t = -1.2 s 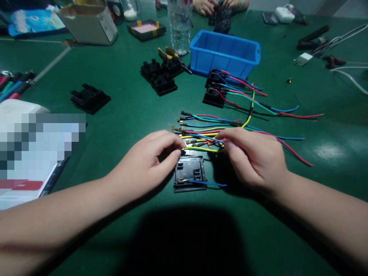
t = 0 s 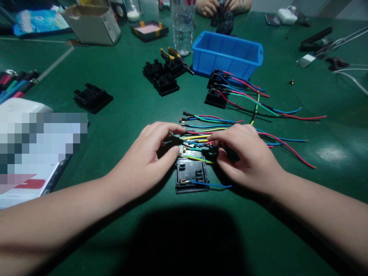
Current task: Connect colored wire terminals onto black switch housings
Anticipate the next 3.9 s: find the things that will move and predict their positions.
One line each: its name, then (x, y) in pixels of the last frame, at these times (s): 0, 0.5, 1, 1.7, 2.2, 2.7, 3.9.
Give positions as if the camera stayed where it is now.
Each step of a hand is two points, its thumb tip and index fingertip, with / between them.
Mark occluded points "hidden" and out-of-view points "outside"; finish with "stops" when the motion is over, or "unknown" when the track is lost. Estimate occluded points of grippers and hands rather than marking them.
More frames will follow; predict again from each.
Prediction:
blue wire with terminal: (197, 143) (199, 150) (197, 145) (200, 152) (202, 157) stops
left hand: (180, 147)/(184, 135) (181, 148)/(185, 151) (170, 134)/(175, 128) unknown
right hand: (223, 152)/(208, 142) (226, 148)/(214, 141) (223, 145)/(213, 139) (232, 137)/(219, 134) (222, 151)/(209, 148) (214, 163)/(201, 160) (215, 175)/(203, 169)

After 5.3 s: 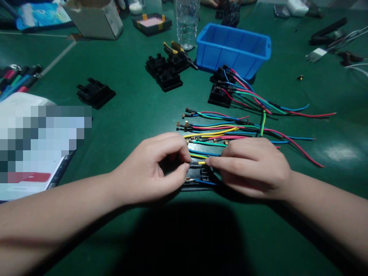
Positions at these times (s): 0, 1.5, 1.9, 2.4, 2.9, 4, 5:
right hand: (219, 169)/(207, 168) (217, 170)/(201, 165) (215, 169)/(201, 165) (218, 169)/(202, 164) (217, 163)/(219, 168) (213, 165)/(228, 176) (213, 165)/(227, 176)

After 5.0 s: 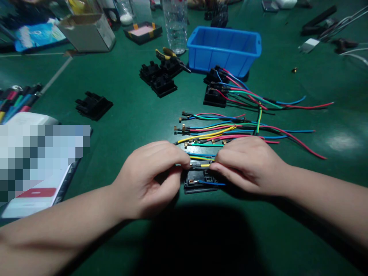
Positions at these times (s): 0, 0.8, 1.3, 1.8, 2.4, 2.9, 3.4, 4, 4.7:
left hand: (181, 165)/(191, 172) (179, 164)/(190, 169) (187, 169)/(192, 167) (188, 170)/(193, 167) (182, 172)/(190, 178) stops
right hand: (211, 167)/(227, 176) (218, 169)/(201, 167) (219, 170)/(202, 168) (221, 171)/(202, 170) (223, 171)/(203, 171) (224, 172)/(203, 170) (222, 171)/(203, 170) (221, 170)/(204, 170) (220, 173)/(201, 169)

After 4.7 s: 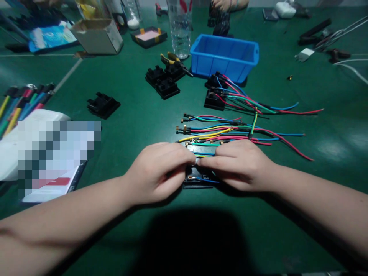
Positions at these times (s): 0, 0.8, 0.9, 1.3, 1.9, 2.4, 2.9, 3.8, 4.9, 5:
black switch housing with blue lead: (199, 173) (198, 176) (197, 176) (195, 175) (195, 175) (195, 176) (196, 176) (197, 174) (196, 165) (196, 165)
left hand: (183, 165)/(195, 166) (189, 161)/(195, 159) (189, 159)/(194, 157) (190, 157)/(194, 155) (189, 156)/(193, 154) (189, 156)/(192, 156) (190, 158)/(192, 161) (187, 155)/(190, 158) (189, 161)/(194, 149) (189, 162)/(195, 149)

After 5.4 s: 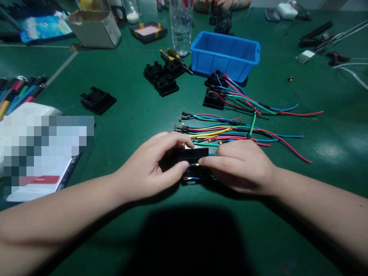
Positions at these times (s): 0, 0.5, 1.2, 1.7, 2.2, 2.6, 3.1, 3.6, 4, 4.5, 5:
black switch housing with blue lead: (193, 166) (193, 169) (187, 180) (189, 176) (189, 175) (189, 175) (189, 175) (190, 175) (190, 176) (191, 176) (188, 172)
left hand: (187, 162)/(192, 148) (186, 164)/(191, 152) (184, 168)/(189, 159) (183, 159)/(186, 151) (188, 158)/(188, 154) (187, 157)/(191, 158) (187, 157)/(192, 158) (186, 156)/(191, 159) (185, 155)/(191, 153) (187, 156)/(191, 157) (185, 154)/(188, 156)
right hand: (211, 169)/(200, 165) (209, 169)/(207, 168) (205, 173)/(211, 176) (205, 169)/(210, 171) (205, 167)/(211, 171) (204, 167)/(210, 172) (204, 168)/(210, 171) (208, 163)/(208, 168) (212, 151)/(212, 158) (211, 152)/(212, 157) (217, 139)/(219, 148)

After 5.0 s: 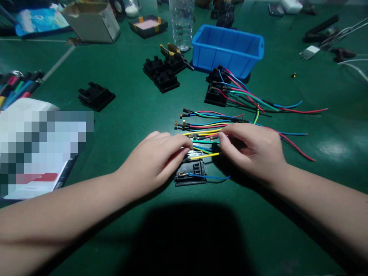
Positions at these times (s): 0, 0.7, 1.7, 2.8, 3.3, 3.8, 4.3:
black switch housing with blue lead: (190, 169) (189, 169) (188, 173) (192, 174) (192, 180) stops
short yellow wire with terminal: (202, 156) (201, 162) (201, 162) (201, 162) (199, 168) (198, 168) (197, 165)
left hand: (187, 151)/(190, 153) (191, 153)/(193, 155) (189, 153)/(194, 155) (181, 145)/(184, 144) (180, 144)/(181, 136) (180, 144)/(179, 143) (179, 149)/(182, 142)
right hand: (220, 136)/(222, 145) (212, 150)/(213, 156) (212, 147)/(209, 149) (211, 145)/(209, 147) (209, 168)/(207, 169) (207, 168)/(209, 170) (206, 166)/(207, 165)

